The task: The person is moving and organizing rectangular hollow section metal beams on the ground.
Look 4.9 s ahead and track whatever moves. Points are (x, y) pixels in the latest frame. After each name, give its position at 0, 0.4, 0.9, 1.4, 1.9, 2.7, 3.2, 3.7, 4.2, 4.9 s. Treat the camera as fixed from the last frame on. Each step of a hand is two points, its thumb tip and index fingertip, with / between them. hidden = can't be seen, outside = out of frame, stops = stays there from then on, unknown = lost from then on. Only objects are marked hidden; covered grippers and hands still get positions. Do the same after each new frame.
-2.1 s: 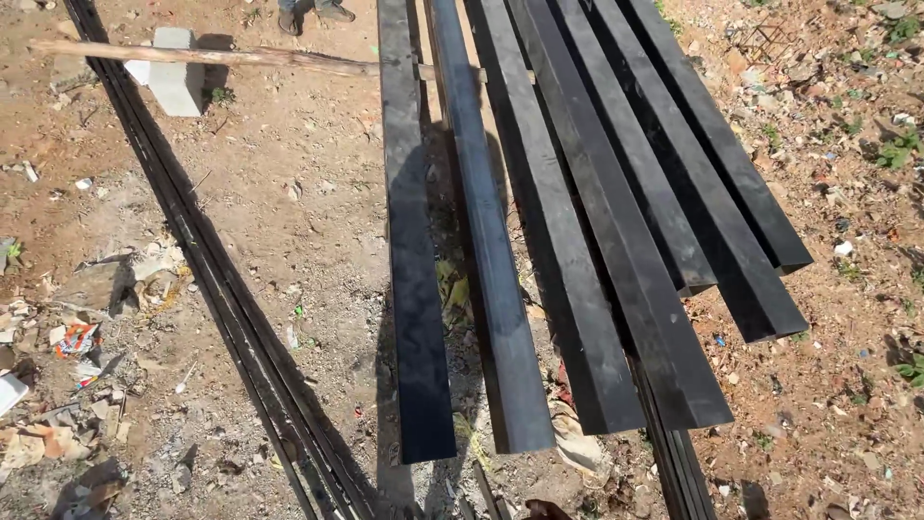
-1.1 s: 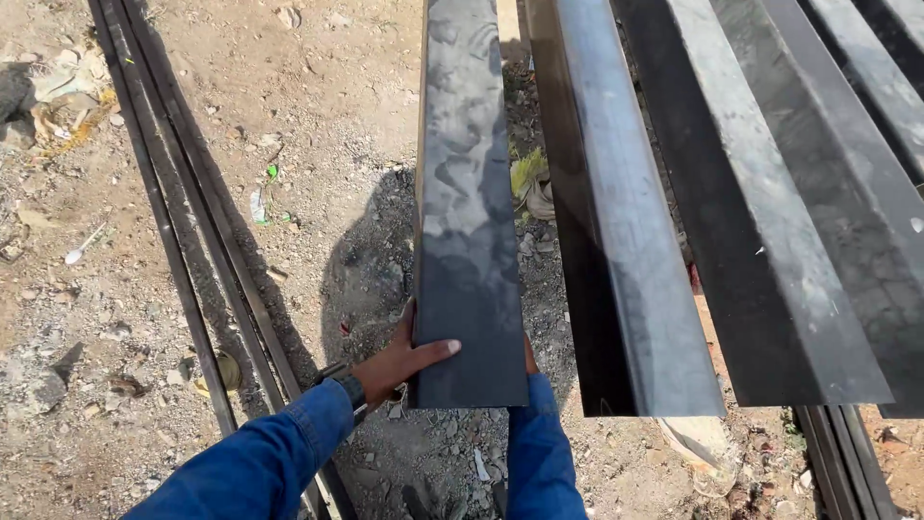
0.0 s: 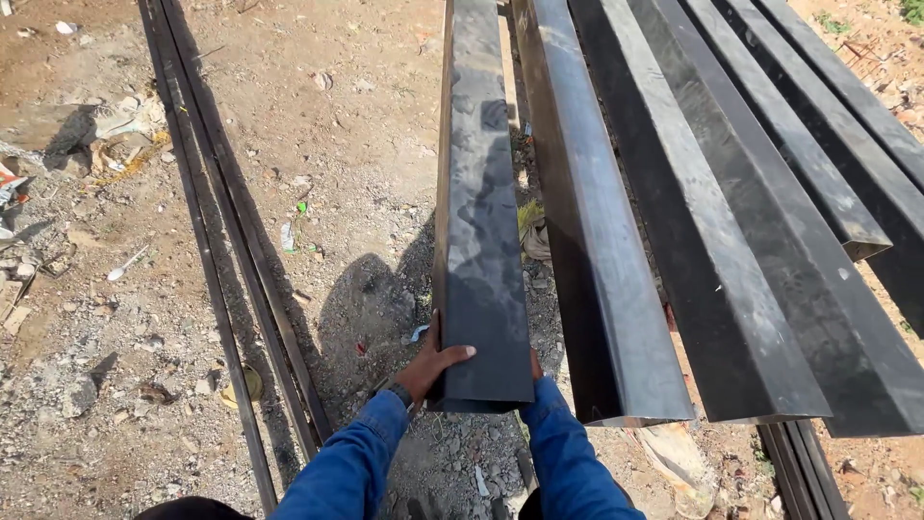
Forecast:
dark rectangular hollow steel beam: (481, 173) (523, 185) (478, 177) (484, 192) (481, 182) (478, 177) (478, 172) (474, 171) (474, 167) (476, 163)
left hand: (473, 354)/(435, 319) (497, 377)/(459, 334) (462, 363)/(425, 320) (467, 372)/(426, 324) (460, 367)/(421, 321) (461, 359)/(422, 316) (459, 356)/(421, 313) stops
right hand: (516, 336)/(496, 338) (510, 352)/(492, 354) (502, 356)/(485, 357) (502, 356)/(477, 359) (500, 352)/(482, 352) (498, 345)/(480, 347) (500, 342)/(482, 346) stops

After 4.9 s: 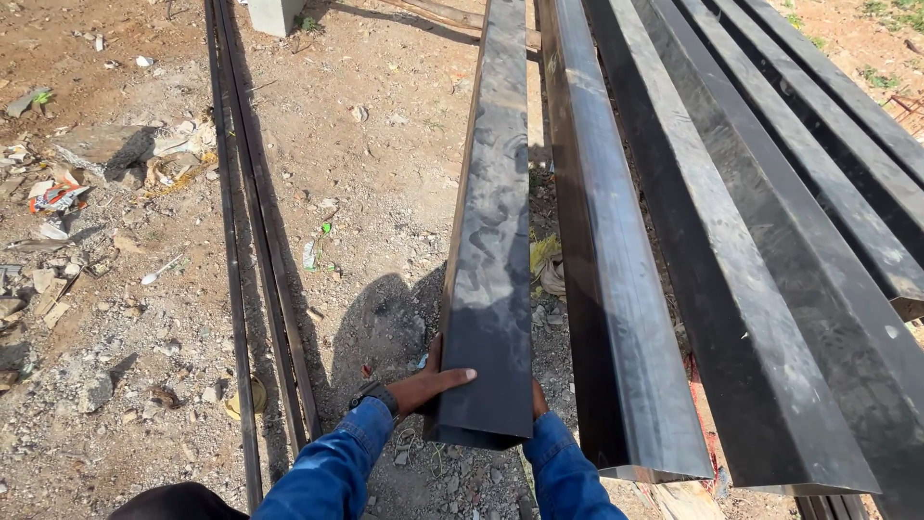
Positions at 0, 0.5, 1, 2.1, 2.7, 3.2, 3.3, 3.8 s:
dark rectangular hollow steel beam: (495, 195) (494, 195) (494, 192) (495, 191) (498, 193) (498, 193) (502, 194) (508, 155)
left hand: (469, 374)/(434, 335) (470, 372)/(432, 334) (472, 373)/(432, 335) (474, 369)/(433, 330) (477, 369)/(438, 331) (478, 368)/(437, 332) (482, 368)/(442, 332) (499, 360)/(483, 340)
right hand: (516, 369)/(501, 375) (517, 365)/(502, 373) (517, 366)/(502, 374) (526, 364)/(507, 374) (525, 364)/(510, 371) (526, 358)/(508, 366) (538, 354)/(514, 358) (597, 378)/(574, 378)

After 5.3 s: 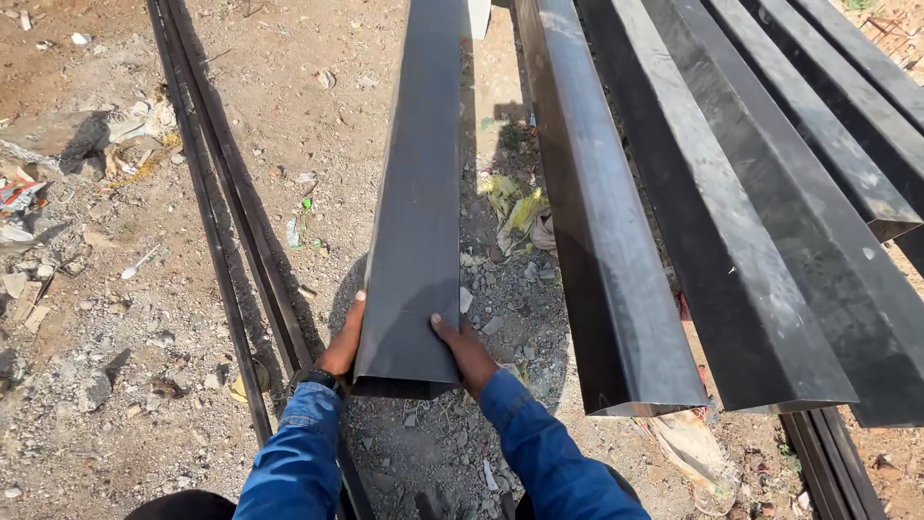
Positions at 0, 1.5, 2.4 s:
dark rectangular hollow steel beam: (422, 170) (404, 161) (402, 186)
left hand: (367, 297)/(370, 287) (377, 254)/(381, 254) (371, 264)/(386, 277)
right hand: (437, 316)/(449, 311) (442, 327)/(457, 314) (499, 271)/(568, 194)

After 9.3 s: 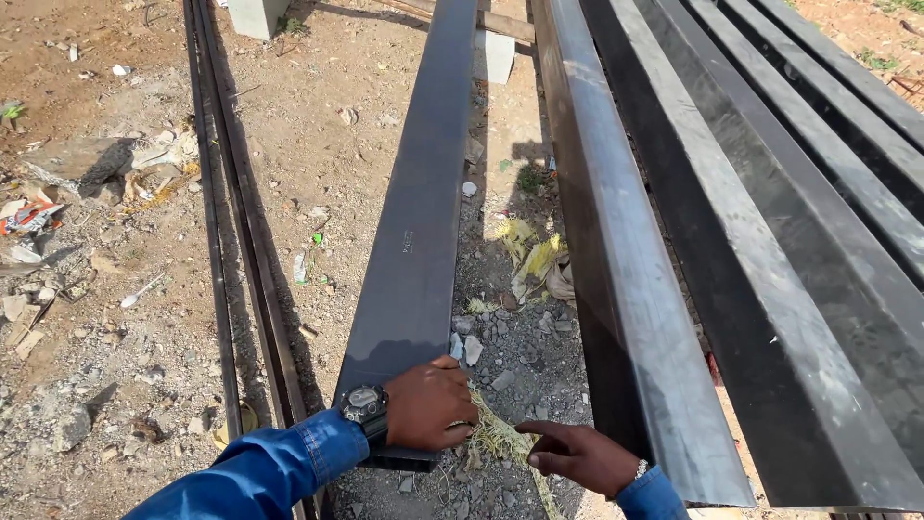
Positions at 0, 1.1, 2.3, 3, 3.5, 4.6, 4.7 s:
left hand: (467, 432)/(466, 425) (470, 420)/(453, 425) stops

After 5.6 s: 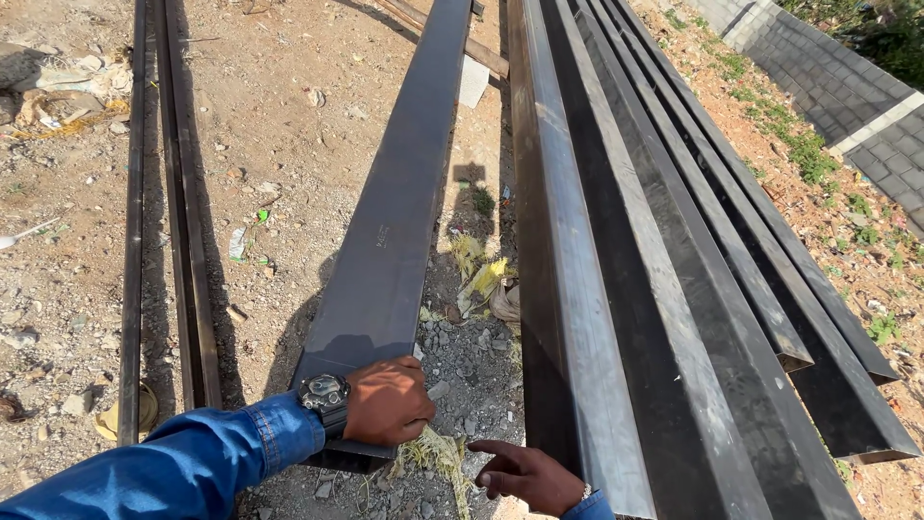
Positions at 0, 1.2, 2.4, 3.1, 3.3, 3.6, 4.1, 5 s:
left hand: (422, 422)/(406, 423) (421, 425)/(410, 426) (284, 289)/(301, 299) (297, 297)/(323, 303) (297, 300)/(312, 302) (298, 301)/(304, 313) (286, 297)/(284, 299) (304, 371)/(295, 344)
right hand: (487, 475)/(472, 447) (489, 475)/(474, 443) (479, 456)/(466, 435) (477, 464)/(463, 437) (479, 464)/(464, 437) (478, 463)/(466, 439) (481, 465)/(467, 440) (491, 487)/(539, 386)

